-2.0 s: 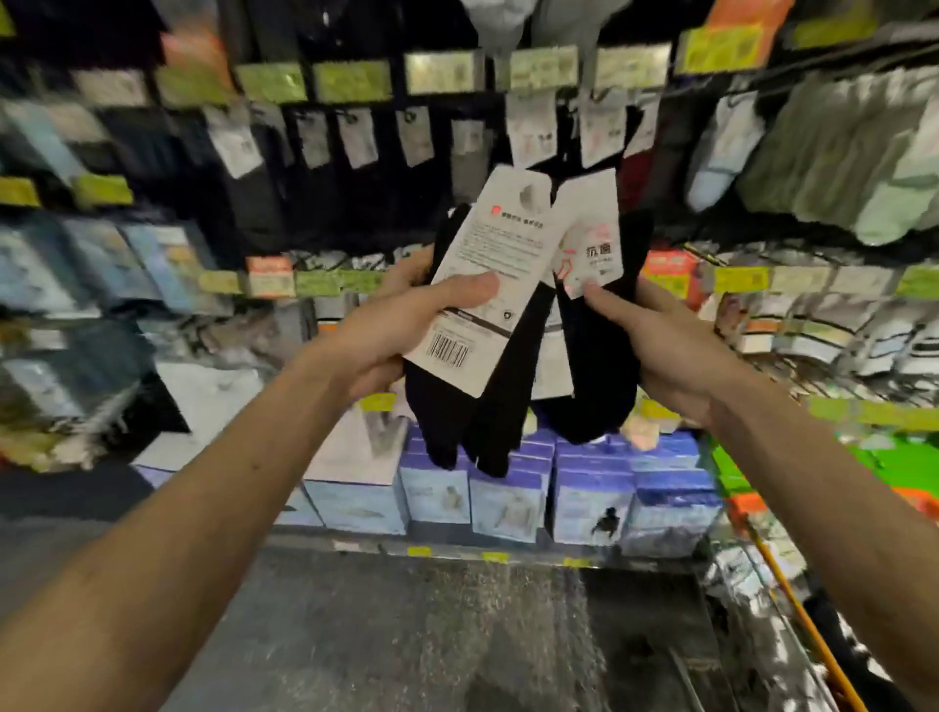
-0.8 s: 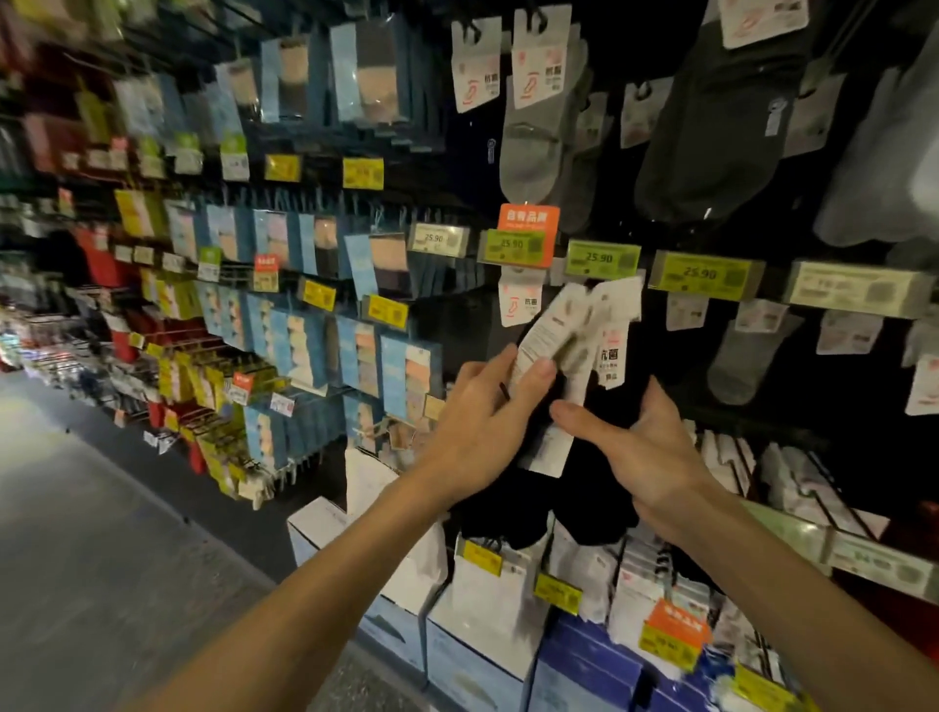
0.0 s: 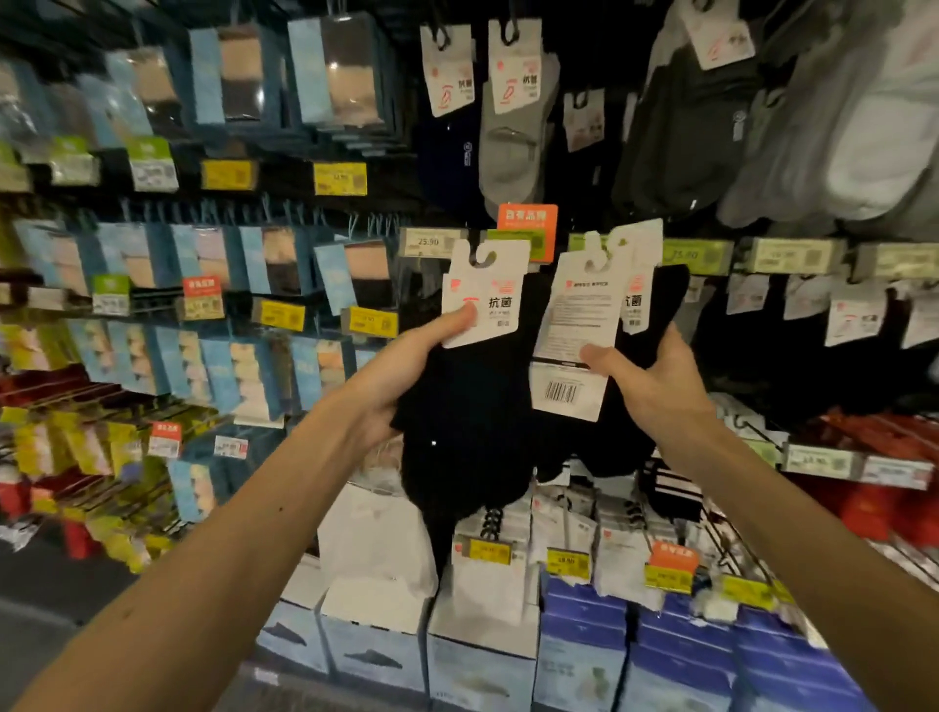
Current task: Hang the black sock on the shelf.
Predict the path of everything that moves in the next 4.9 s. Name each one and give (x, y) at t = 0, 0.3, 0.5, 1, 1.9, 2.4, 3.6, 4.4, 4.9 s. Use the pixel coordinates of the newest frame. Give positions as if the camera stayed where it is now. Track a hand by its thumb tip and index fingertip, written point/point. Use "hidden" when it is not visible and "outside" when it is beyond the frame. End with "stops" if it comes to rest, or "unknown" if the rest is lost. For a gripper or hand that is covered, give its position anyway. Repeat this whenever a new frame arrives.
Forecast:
black sock pair with white card: (467, 404) (539, 432) (556, 496) (637, 466) (794, 464) (873, 460) outside outside outside
black sock pair with white card: (569, 374) (615, 431) (627, 491) (709, 468) (902, 464) outside outside outside outside
black sock pair with white card: (640, 345) (653, 396) (668, 503) (748, 451) outside outside outside outside outside
left hand: (475, 314)/(501, 332) (548, 361)/(565, 372) (573, 412)/(587, 423) (655, 383)/(671, 410) (792, 395)/(796, 372) (916, 386)/(909, 398) outside outside outside
right hand: (583, 344)/(607, 298) (599, 381)/(606, 339) (627, 437)/(610, 428) (699, 432)/(694, 402) (919, 442)/(926, 408) outside outside outside outside

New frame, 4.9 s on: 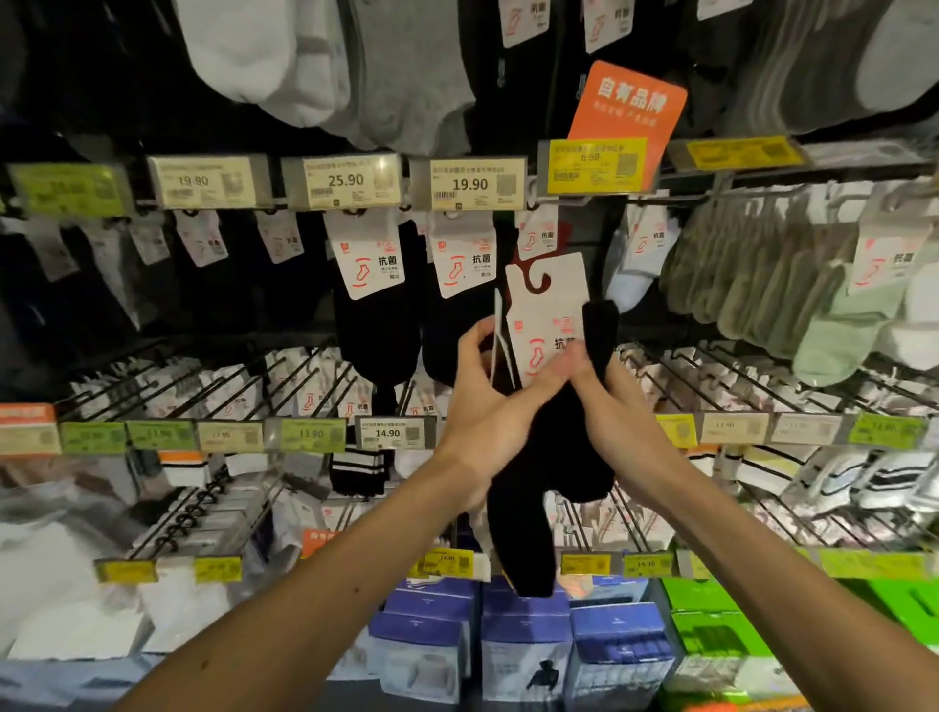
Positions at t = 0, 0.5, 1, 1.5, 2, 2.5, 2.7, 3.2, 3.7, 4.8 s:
black sock pair with white card: (521, 470) (447, 439) (345, 469) (307, 340) (333, 299) (347, 305) (351, 300) (376, 353) stops
black sock pair with white card: (565, 382) (578, 398) (516, 388) (515, 371) (520, 372) (518, 372) (526, 372) (516, 379) (487, 313) (471, 297)
cream 19.90 price tag holder: (475, 183) (475, 183) (475, 183) (475, 183) (475, 183) (475, 183) (475, 183) (475, 183) (473, 138) (471, 146)
cream 25.90 price tag holder: (351, 181) (351, 181) (351, 181) (339, 162) (339, 128) (338, 126) (338, 131) (352, 180) stops
left hand: (577, 352)/(509, 321) (444, 352)/(464, 352) (376, 356)/(358, 315) (319, 235)/(295, 177) (327, 198)/(279, 123) (349, 216)/(270, 130) (359, 230)/(271, 134) (422, 266)/(428, 228) (458, 221)/(421, 133) (457, 261)/(425, 163)
right hand: (563, 345)/(541, 337) (596, 331)/(562, 342) (514, 334)/(498, 338) (516, 312)/(496, 317) (520, 317)/(499, 324) (518, 316)/(496, 319) (527, 320)/(510, 316) (507, 321)/(507, 310) (479, 257)/(481, 239) (485, 291)/(511, 285)

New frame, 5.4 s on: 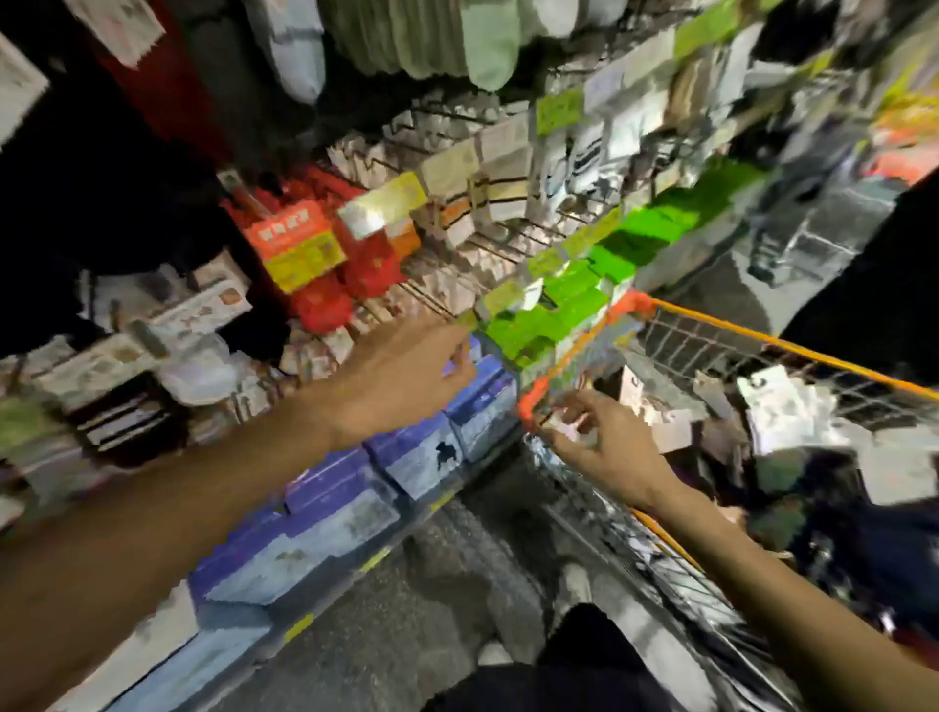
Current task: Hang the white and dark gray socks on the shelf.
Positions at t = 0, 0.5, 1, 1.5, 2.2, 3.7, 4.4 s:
white sock pair: hidden (789, 406) (797, 401) (786, 403) (716, 425) hidden outside
dark gray sock pair: hidden hidden hidden hidden hidden outside (88, 214)
navy sock pair: hidden (931, 521) (899, 513) (887, 509) (831, 469) outside (13, 30)
left hand: (474, 359)/(458, 357) (710, 454)/(700, 455) (810, 406)/(736, 409) (780, 418)/(748, 415) (690, 423)/(682, 413) unknown
right hand: (537, 432)/(548, 420) (811, 487)/(824, 482) (872, 474)/outside (865, 474)/(918, 472) (806, 435)/(821, 444) outside (3, 161)/(20, 160)

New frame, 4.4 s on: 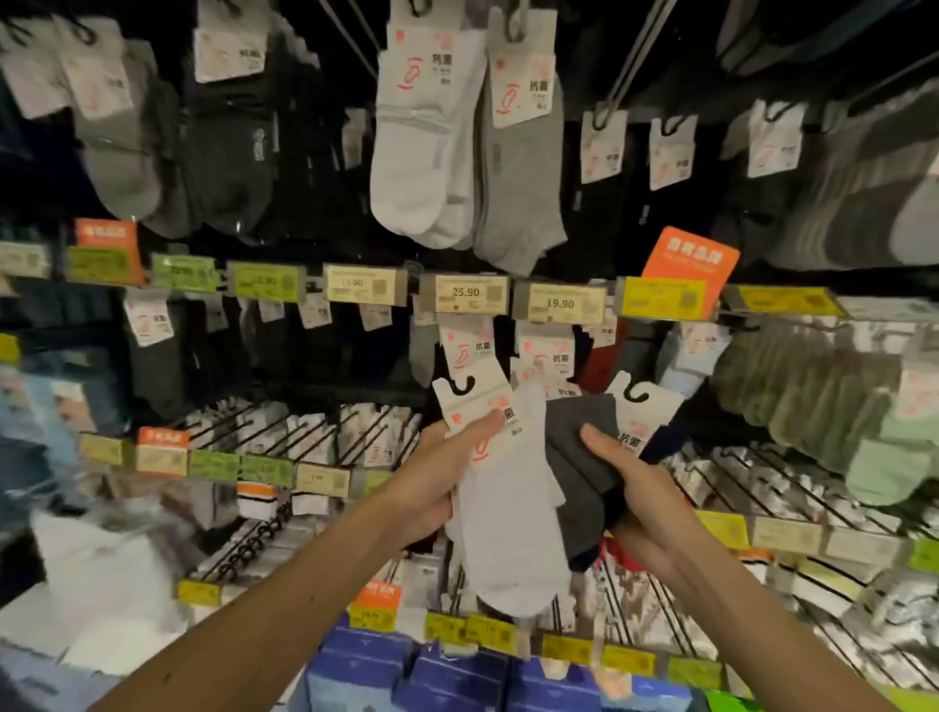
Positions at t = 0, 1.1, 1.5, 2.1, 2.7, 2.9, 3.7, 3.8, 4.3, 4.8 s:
white sock pair: (506, 492) (279, 318) (307, 274) (286, 468) (367, 248) (399, 204) (434, 109) (436, 115) (434, 138) (443, 144)
dark gray sock pair: (580, 470) (368, 320) (401, 281) (365, 421) (438, 308) (485, 273) (544, 227) (544, 229) (518, 248) (484, 322)
navy sock pair: (646, 426) (385, 254) (407, 206) (363, 377) (430, 234) (505, 190) (612, 126) (614, 133) (592, 162) (555, 254)
left hand: (502, 418)/(514, 420) (265, 243)/(276, 223) (267, 195)/(288, 185) (292, 395)/(292, 387) (344, 120)/(354, 84) (367, 67)/(381, 14) outside outside outside (424, 125)/(396, 63)
right hand: (578, 441)/(566, 427) (351, 286)/(421, 246) (391, 246)/(447, 185) (368, 407)/(387, 359) (442, 276)/(472, 207) (479, 243)/(534, 167) (539, 193)/(610, 124) (542, 197)/(606, 126) (524, 222)/(565, 167) (495, 299)/(532, 248)

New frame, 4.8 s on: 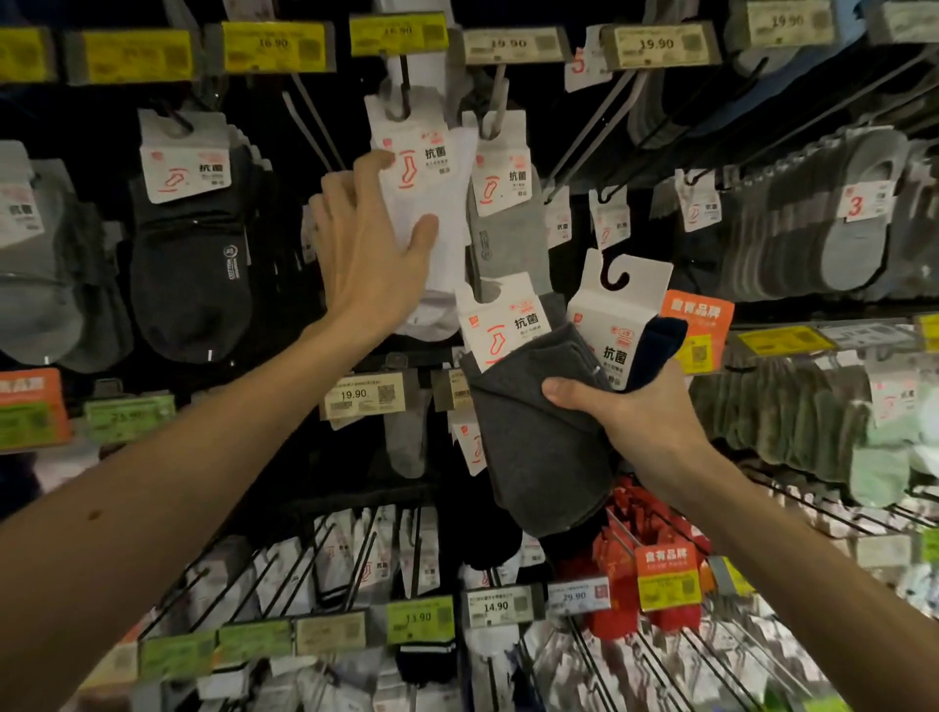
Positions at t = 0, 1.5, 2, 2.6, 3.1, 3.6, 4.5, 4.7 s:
dark gray sock pair: (536, 418) outside outside (304, 654) (239, 691) (272, 697) (35, 616) (5, 591)
navy sock pair: (634, 345) (349, 645) (341, 699) (422, 663) (353, 669) (348, 670) (169, 599) (139, 590)
left hand: (431, 223)/(392, 166) (240, 551)/(269, 573) (238, 602)/(240, 601) (300, 541)/(312, 549) (244, 559)/(258, 576) (264, 562)/(286, 568) (4, 497)/(7, 467) outside
right hand: (545, 392)/(569, 333) (337, 545)/(322, 549) (330, 616)/(330, 605) (418, 570)/(417, 571) (352, 572)/(353, 572) (317, 576)/(325, 564) (151, 524)/(162, 523) (123, 525)/(135, 522)

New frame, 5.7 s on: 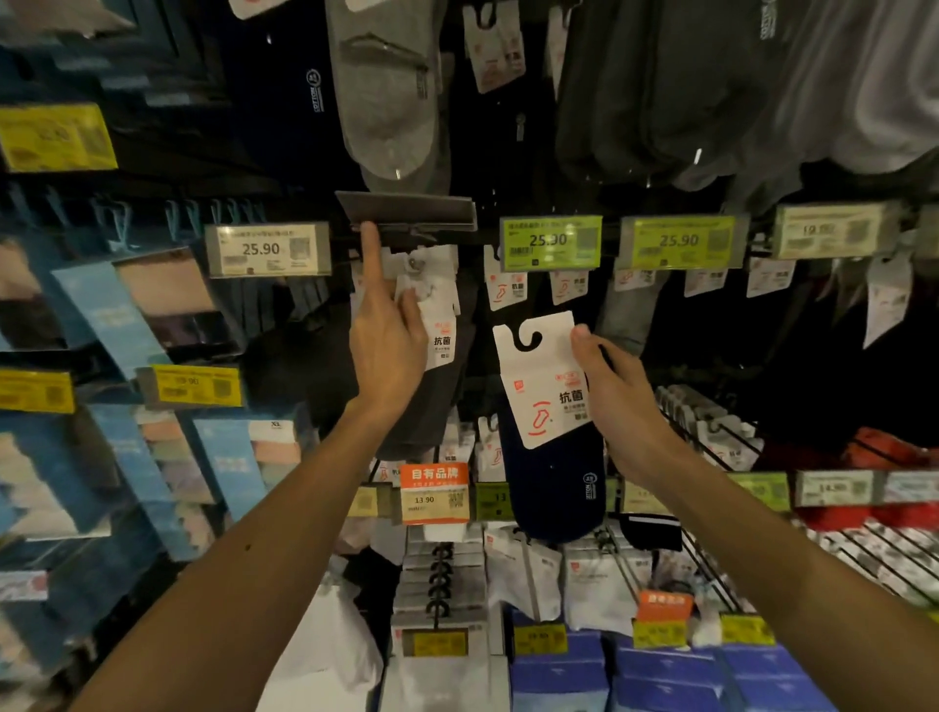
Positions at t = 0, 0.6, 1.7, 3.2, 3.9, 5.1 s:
dark gray sock pair: (433, 360) (430, 366) (415, 367) (427, 370) (427, 370) hidden
navy sock pair: (552, 433) (545, 451) (485, 402) (547, 475) outside outside
green price tag holder with orange sign: (408, 211) (412, 217) (406, 210) (411, 240) (411, 240) hidden
left hand: (407, 279)/(359, 228) (396, 279)/(363, 228) (403, 248)/(364, 218) (546, 411)/(535, 381) outside outside
right hand: (573, 326)/(544, 345) (562, 347)/(538, 367) (480, 291)/(457, 310) (566, 349)/(535, 368) outside outside

